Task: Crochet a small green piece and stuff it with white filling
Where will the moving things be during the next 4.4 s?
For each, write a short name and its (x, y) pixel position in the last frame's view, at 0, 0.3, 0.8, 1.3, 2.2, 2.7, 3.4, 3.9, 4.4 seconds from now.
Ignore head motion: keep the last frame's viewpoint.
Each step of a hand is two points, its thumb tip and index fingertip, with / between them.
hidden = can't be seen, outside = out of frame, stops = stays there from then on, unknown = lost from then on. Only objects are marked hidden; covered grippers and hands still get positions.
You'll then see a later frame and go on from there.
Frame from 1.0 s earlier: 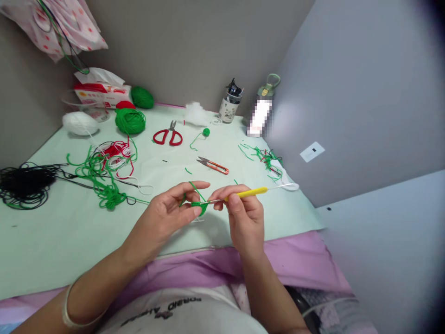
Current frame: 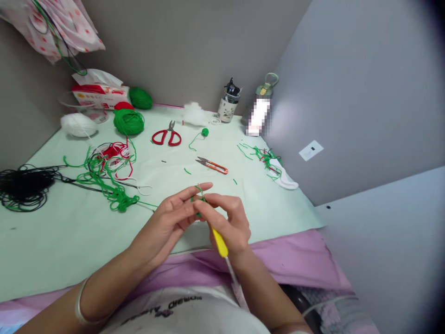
yellow-handled crochet hook: (220, 242) (245, 201) (252, 199) (256, 212) (248, 195) (252, 225) (255, 204) (251, 204) (247, 205)
loose tangle of green yarn: (120, 198) (125, 201) (125, 202) (135, 203) (142, 205) (138, 205) (142, 199) stops
right hand: (210, 210)/(198, 204) (223, 195)/(212, 196) (230, 197)/(216, 198) (228, 204)/(215, 200) (226, 192)/(216, 195) (223, 213)/(210, 209) (229, 198)/(217, 199) (220, 200)/(209, 198) (223, 198)/(212, 198)

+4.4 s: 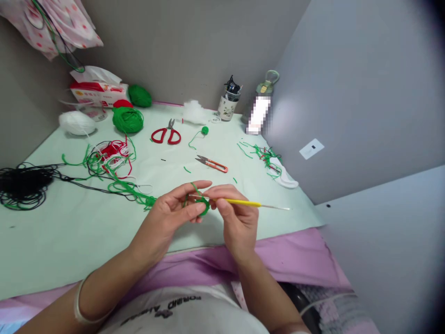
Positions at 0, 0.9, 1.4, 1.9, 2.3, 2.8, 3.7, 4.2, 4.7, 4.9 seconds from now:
yellow-handled crochet hook: (245, 203) (227, 241) (239, 219) (245, 197) (250, 193) (218, 250) (245, 200) (244, 189) (239, 250) (235, 242)
left hand: (206, 199)/(209, 182) (207, 201)/(209, 183) (208, 201)/(208, 179) (208, 201)/(212, 184) (203, 204)/(207, 183) (208, 205)/(209, 183) (205, 200)/(207, 183) (203, 205)/(207, 189) (202, 204)/(206, 183) (207, 209)/(208, 184)
right hand: (221, 196)/(210, 197) (212, 212)/(199, 205) (210, 205)/(201, 199) (221, 193)/(213, 194) (228, 195)/(217, 198) (210, 214)/(196, 209) (222, 196)/(211, 196) (228, 191)/(218, 198) (210, 218)/(199, 213) (216, 212)/(204, 208)

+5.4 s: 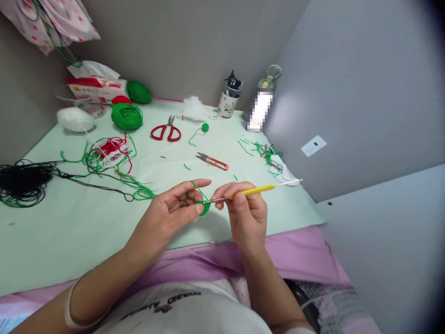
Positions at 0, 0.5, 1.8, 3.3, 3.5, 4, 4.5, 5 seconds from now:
yellow-handled crochet hook: (254, 190) (254, 214) (257, 204) (249, 190) (248, 186) (247, 229) (249, 207) (250, 190)
small green crochet piece: (204, 207) (199, 201) (199, 209) (205, 205) (202, 206) (200, 199) (205, 207) (198, 210)
loose tangle of green yarn: (144, 192) (149, 191) (147, 190) (151, 190) (150, 189) (154, 188) (150, 191) (197, 226)
right hand: (236, 192)/(225, 196) (222, 208)/(209, 208) (236, 200)/(225, 202) (231, 189)/(220, 194) (233, 188)/(223, 195) (216, 210)/(202, 208) (223, 198)/(212, 198) (235, 189)/(225, 194)

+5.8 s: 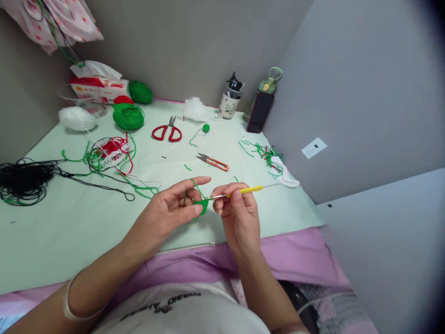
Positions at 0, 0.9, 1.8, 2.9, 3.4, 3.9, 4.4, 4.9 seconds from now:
yellow-handled crochet hook: (248, 190) (261, 196) (252, 208) (251, 211) (231, 244) (253, 229) (248, 198) (249, 195)
small green crochet piece: (202, 206) (202, 205) (208, 212) (198, 204) (200, 202) (198, 198) (201, 203) (204, 207)
loose tangle of green yarn: (183, 202) (194, 223) hidden (183, 208) stops
left hand: (207, 205)/(209, 180) (205, 197)/(207, 195) (213, 207)/(215, 186) (202, 206)/(203, 177) (206, 202)/(202, 173) (202, 198)/(199, 172) (204, 202)/(202, 172) (206, 202)/(202, 168)
right hand: (235, 188)/(225, 195) (241, 191)/(230, 192) (223, 204)/(210, 205) (224, 207)/(210, 205) (211, 215)/(199, 206) (225, 214)/(215, 205) (225, 195)/(213, 195) (230, 195)/(219, 197)

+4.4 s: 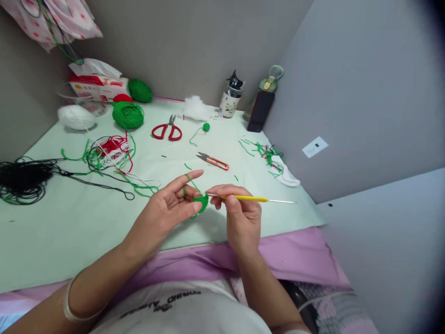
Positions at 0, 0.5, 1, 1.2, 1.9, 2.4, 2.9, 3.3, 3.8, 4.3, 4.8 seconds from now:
yellow-handled crochet hook: (250, 198) (250, 194) (243, 234) (243, 230) (261, 203) (249, 190) (248, 234) (260, 210) (234, 231) (247, 190) (252, 194)
loose tangle of green yarn: (181, 205) (180, 206) (180, 207) (200, 226) (192, 221) (185, 226) (177, 213) (188, 224) (195, 229) (192, 228) (189, 227)
left hand: (204, 201)/(202, 171) (207, 201)/(202, 167) (204, 203)/(199, 169) (210, 202)/(206, 176) (206, 193)/(210, 180) (207, 204)/(211, 184) (205, 203)/(211, 182) stops
right hand: (226, 195)/(213, 194) (231, 194)/(219, 196) (215, 214)/(201, 206) (221, 210)/(209, 204) (231, 198)/(220, 196) (233, 190)/(223, 195) (218, 215)/(206, 208) (230, 201)/(218, 199) (215, 205)/(205, 199) (229, 190)/(218, 194) (232, 194)/(220, 199)

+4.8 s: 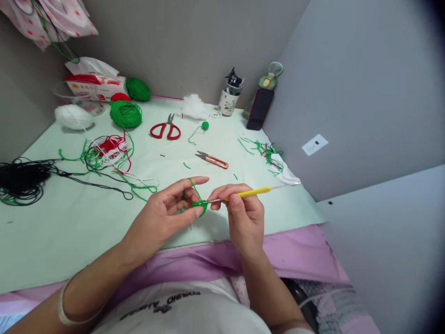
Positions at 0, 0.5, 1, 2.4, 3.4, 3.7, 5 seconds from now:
yellow-handled crochet hook: (251, 193) (251, 194) (246, 188) (261, 199) (219, 245) (262, 197) (308, 185)
small green crochet piece: (201, 206) (203, 207) (196, 214) (199, 202) (194, 202) (199, 203) (308, 205)
loose tangle of green yarn: (188, 227) (184, 226) (188, 227) (189, 221) (184, 210) (188, 224) (183, 205)
left hand: (206, 206)/(208, 179) (206, 202)/(209, 185) (198, 205)/(213, 186) (204, 197)/(206, 178) (205, 196)/(201, 171) (205, 192)/(208, 173) (162, 188)/(167, 184)
right hand: (231, 194)/(219, 198) (233, 191)/(219, 193) (233, 186)/(223, 196) (233, 198)/(221, 198) (210, 216)/(193, 204) (232, 194)/(218, 198) (314, 179)/(304, 187)

